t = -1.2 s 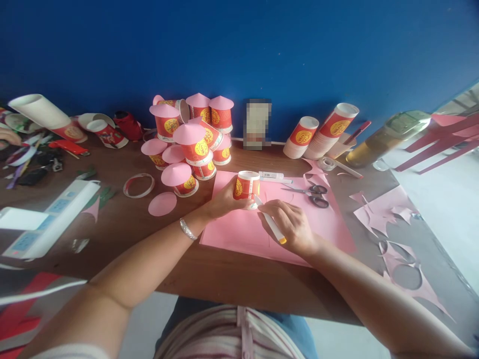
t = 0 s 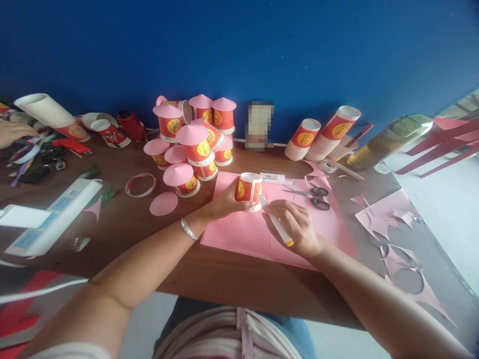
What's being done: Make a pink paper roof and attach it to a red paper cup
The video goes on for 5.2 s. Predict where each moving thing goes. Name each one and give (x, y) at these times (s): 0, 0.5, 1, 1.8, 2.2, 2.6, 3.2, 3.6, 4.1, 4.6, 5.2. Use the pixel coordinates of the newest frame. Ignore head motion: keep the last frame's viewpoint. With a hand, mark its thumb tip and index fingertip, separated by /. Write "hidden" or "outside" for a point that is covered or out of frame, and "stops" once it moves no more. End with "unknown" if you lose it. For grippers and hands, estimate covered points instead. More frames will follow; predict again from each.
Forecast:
white utility knife with yellow end: (278, 224) (279, 220) (277, 218) (268, 227) (274, 226) (278, 219) (272, 226) (277, 223) (274, 225) (276, 227) (277, 220)
right hand: (269, 214)/(262, 210) (271, 211)/(263, 207) (271, 210)/(264, 207) (259, 218)/(256, 215) (265, 216)/(261, 215) (271, 210)/(264, 207) (264, 217)/(259, 214) (269, 214)/(263, 211) (267, 215)/(261, 213) (267, 218)/(261, 215) (271, 212)/(264, 207)

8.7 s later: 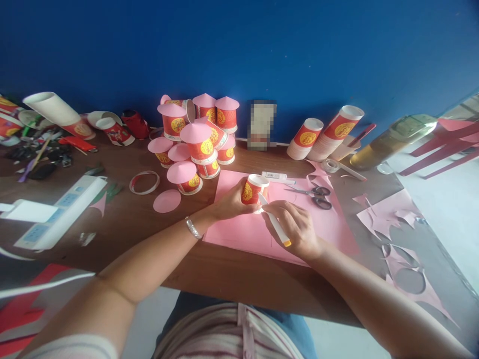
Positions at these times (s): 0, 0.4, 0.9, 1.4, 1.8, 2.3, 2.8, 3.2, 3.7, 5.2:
left hand: (264, 207)/(260, 184) (266, 207)/(259, 183) (261, 203)/(259, 192) (261, 206)/(261, 197) (260, 205)/(262, 189) (260, 206)/(259, 196) (262, 207)/(265, 192) (261, 207)/(261, 196) stops

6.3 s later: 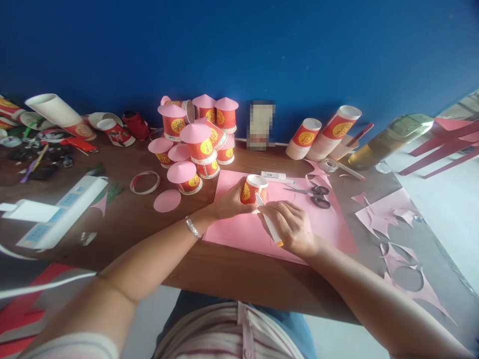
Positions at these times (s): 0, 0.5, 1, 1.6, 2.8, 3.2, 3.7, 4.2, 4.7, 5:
white utility knife with yellow end: (269, 223) (270, 224) (272, 224) (268, 225) (268, 226) (264, 228) (265, 227) (266, 228) (284, 204) (278, 203)
left hand: (263, 208)/(259, 183) (261, 203)/(258, 186) (263, 203)/(259, 189) (263, 210)/(258, 184) (262, 204)/(258, 191) (261, 207)/(258, 186) (262, 206)/(259, 188) (260, 205)/(258, 190) (260, 200)/(258, 181) (254, 197)/(260, 175)
right hand: (264, 215)/(260, 211) (267, 215)/(260, 213) (267, 216)/(261, 213) (262, 216)/(256, 212) (265, 217)/(258, 214) (260, 219)/(253, 218) (261, 218)/(254, 216) (262, 219)/(256, 217) (278, 198)/(271, 192) (274, 200)/(266, 192)

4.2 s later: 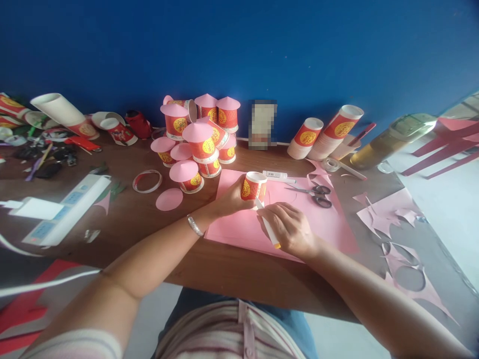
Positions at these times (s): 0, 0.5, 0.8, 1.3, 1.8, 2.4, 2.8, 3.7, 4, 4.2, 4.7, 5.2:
white utility knife with yellow end: (268, 226) (285, 203) (280, 202) (271, 198) (268, 200) (281, 224) (267, 222) (274, 218) (277, 217) (279, 216) (276, 218) (274, 226)
left hand: (261, 204)/(259, 189) (261, 199)/(260, 180) (256, 196)/(261, 174) (262, 194)/(266, 188) (256, 193)/(265, 187) (266, 203)/(263, 188) (267, 209)/(263, 187) (265, 202)/(261, 188) stops
right hand: (263, 217)/(258, 216) (279, 197)/(272, 191) (275, 200)/(268, 191) (274, 207)/(260, 205) (271, 211)/(262, 211) (271, 214)/(263, 206) (262, 213)/(259, 212) (271, 211)/(264, 208) (274, 208)/(267, 207) (275, 207)/(267, 205) (273, 209)/(266, 208) (268, 216)/(262, 216)

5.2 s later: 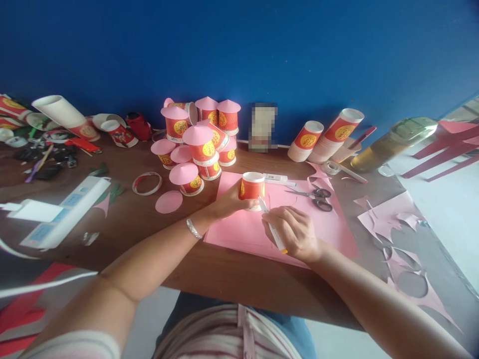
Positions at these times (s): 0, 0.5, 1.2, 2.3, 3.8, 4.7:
white utility knife with yellow end: (274, 230) (265, 224) (264, 223) (263, 228) (272, 222) (277, 220)
right hand: (268, 220)/(262, 220) (264, 218)/(258, 218) (265, 216)/(258, 217) (261, 221)/(255, 221) (272, 216)/(264, 213) (273, 211)/(268, 210)

